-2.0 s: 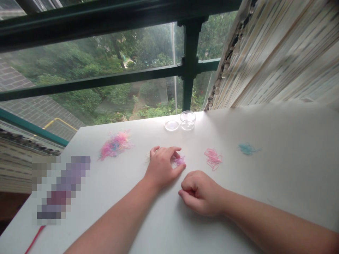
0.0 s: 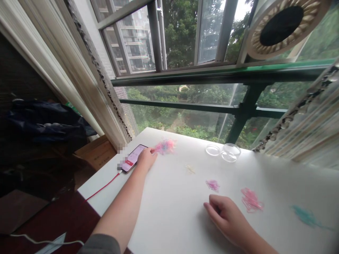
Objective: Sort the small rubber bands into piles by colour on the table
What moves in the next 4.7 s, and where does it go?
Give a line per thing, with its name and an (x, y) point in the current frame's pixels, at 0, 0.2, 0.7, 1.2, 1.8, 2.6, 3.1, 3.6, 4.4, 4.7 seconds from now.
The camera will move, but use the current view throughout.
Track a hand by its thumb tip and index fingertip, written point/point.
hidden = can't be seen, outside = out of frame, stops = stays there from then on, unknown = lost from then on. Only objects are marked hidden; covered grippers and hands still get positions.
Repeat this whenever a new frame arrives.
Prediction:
small pink rubber band: (155, 151) (156, 150) (157, 148) (193, 169) (221, 183) (217, 184) (217, 184) (214, 183) (211, 182) (210, 182)
left hand: (157, 154)/(155, 151) (156, 153)/(155, 152) (157, 149)/(157, 148) (189, 168)/(189, 169) (217, 180)/(218, 181) (214, 183)/(214, 183) (213, 183)/(214, 183) (211, 181)/(213, 181) (207, 181)/(212, 181) (203, 179)/(212, 179)
right hand: (206, 205)/(219, 215) (205, 205)/(219, 216) (205, 204)/(218, 215) (209, 200)/(211, 201) (222, 186)/(224, 189) (219, 187)/(221, 189) (221, 186)/(223, 189) (228, 197)/(232, 202) (217, 223)/(228, 223) (218, 225)/(228, 223)

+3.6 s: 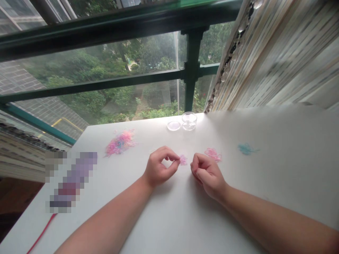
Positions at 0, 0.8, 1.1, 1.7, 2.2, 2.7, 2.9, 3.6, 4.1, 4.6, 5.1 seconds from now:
small pink rubber band: (181, 162) (178, 161) (177, 161) (177, 163) (178, 162) (210, 155) (214, 156) hidden hidden hidden hidden
left hand: (177, 161)/(179, 161) (175, 162)/(179, 160) (170, 162)/(178, 157) (173, 164)/(174, 163) (174, 162)/(174, 163) (206, 158)/(206, 160) (211, 158)/(210, 160) (143, 158)/(143, 159) (146, 167)/(150, 166) (146, 156)/(141, 146) (145, 157)/(145, 150)
right hand: (195, 169)/(199, 173) (191, 200)/(200, 195) (193, 201)/(200, 195) (192, 201)/(199, 194) (189, 200)/(197, 196) (183, 208)/(189, 208) (181, 209)/(186, 207) (184, 205)/(189, 206) (180, 198)/(191, 200) stops

